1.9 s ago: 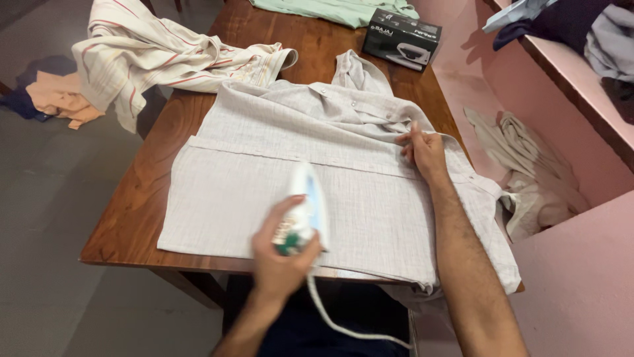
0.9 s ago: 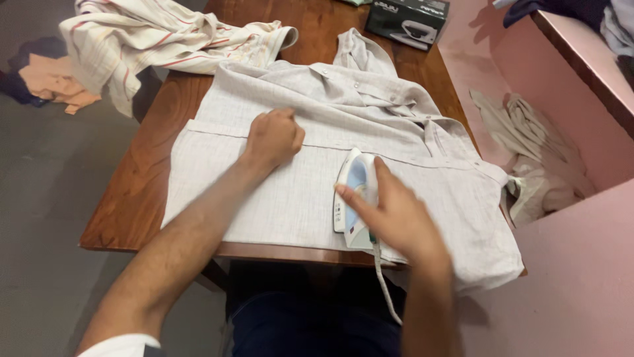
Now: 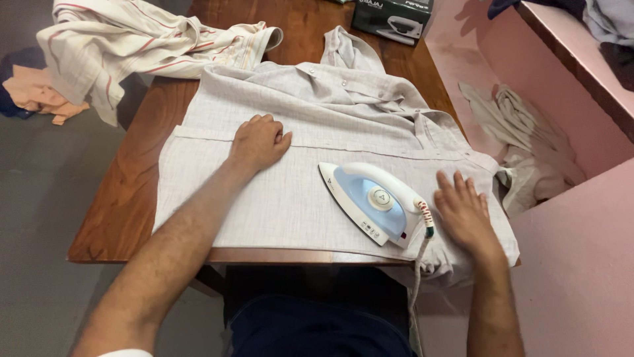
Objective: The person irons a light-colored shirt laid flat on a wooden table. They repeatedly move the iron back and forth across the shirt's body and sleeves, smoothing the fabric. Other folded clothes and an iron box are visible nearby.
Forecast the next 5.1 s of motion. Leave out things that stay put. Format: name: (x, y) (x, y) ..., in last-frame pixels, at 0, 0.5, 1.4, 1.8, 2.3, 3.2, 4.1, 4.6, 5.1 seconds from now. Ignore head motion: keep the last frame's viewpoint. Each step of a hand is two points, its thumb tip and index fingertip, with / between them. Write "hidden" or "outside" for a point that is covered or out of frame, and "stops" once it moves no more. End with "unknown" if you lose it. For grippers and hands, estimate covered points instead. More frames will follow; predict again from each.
white and blue clothes iron: (376, 203) (376, 203) (451, 201) (382, 201) (372, 217) (377, 201) (385, 212) (388, 214) (390, 207)
left hand: (288, 137)/(272, 146) (289, 138)/(273, 145) (287, 136)/(272, 145) (287, 137)/(272, 145) (287, 137)/(272, 146) (294, 138)/(273, 146) (316, 139)/(296, 129) (306, 302)/(312, 291) (314, 297)/(316, 293)
right hand: (433, 194)/(441, 172) (427, 185)/(431, 154) (450, 175)/(463, 164) (374, 175)/(380, 158) (362, 201)/(365, 185) (367, 174)/(376, 164) (367, 206)/(371, 186) stops

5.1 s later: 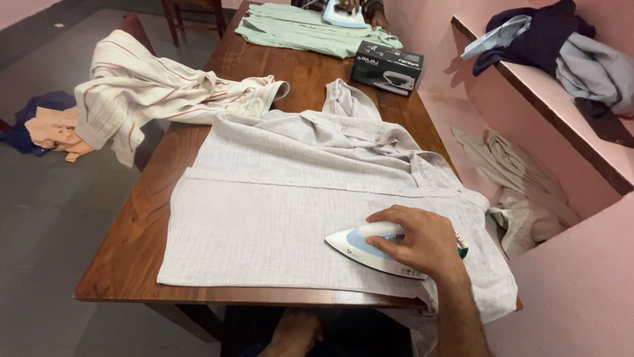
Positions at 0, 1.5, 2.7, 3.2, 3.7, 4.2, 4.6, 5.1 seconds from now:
white and blue clothes iron: (384, 246) (386, 247) (391, 232) (391, 247) (384, 217) (374, 227) (370, 226) (383, 253)
left hand: (314, 339)/(316, 335) (281, 168)/(272, 173) (280, 170)/(271, 177) (280, 169)/(271, 175) (280, 170)/(270, 177) stops
right hand: (367, 242)/(370, 223) (366, 238)/(370, 217) (371, 215)/(381, 201) (374, 250)/(375, 225) (367, 200)/(376, 185) (360, 224)/(362, 203) (354, 219)/(359, 202) (367, 251)/(371, 227)

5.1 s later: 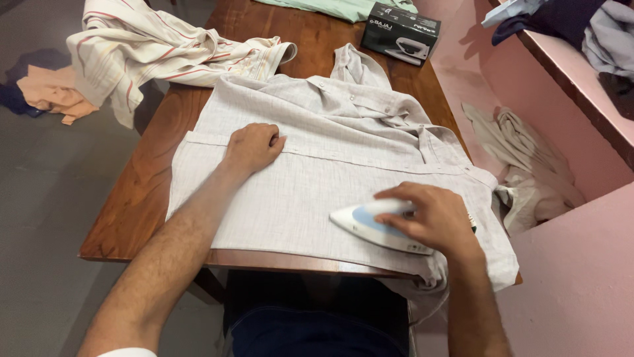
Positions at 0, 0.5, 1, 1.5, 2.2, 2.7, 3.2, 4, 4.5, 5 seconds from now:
white and blue clothes iron: (389, 224) (400, 203) (394, 214) (365, 214) (430, 214) (356, 218) (461, 220) (387, 217) (375, 208) (373, 206)
left hand: (283, 140)/(271, 147) (282, 142)/(271, 148) (284, 139)/(270, 146) (282, 136)/(270, 141) (283, 139)/(270, 144) (283, 141)/(270, 148) (284, 140)/(270, 146) (283, 140)/(270, 145) (383, 221)/(358, 215) (412, 237)/(390, 191)
right hand: (374, 222)/(378, 198) (407, 201)/(424, 170) (412, 213)/(426, 194) (374, 223)/(395, 193) (439, 230)/(463, 207) (368, 231)/(383, 203) (472, 230)/(496, 210) (395, 226)/(416, 201) (422, 120)/(414, 137) (396, 139)/(400, 155)

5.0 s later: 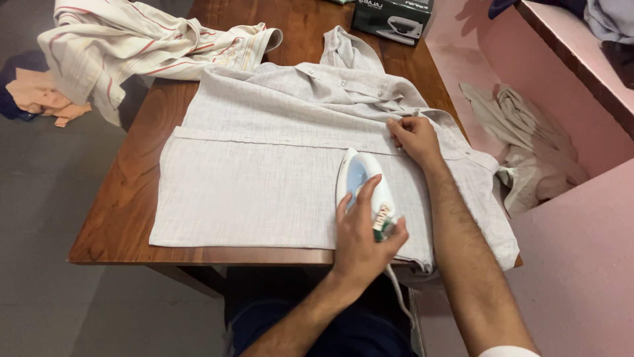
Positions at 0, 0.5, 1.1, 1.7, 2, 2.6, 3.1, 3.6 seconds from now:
white and blue clothes iron: (364, 193) (249, 194) (289, 200) (302, 198) (223, 191) (278, 192) (322, 197) (223, 188)
left hand: (405, 223)/(380, 177) (265, 213)/(249, 182) (308, 223)/(292, 193) (322, 219)/(310, 188) (234, 204)/(217, 178) (293, 210)/(277, 182) (343, 219)/(333, 190) (231, 201)/(216, 175)

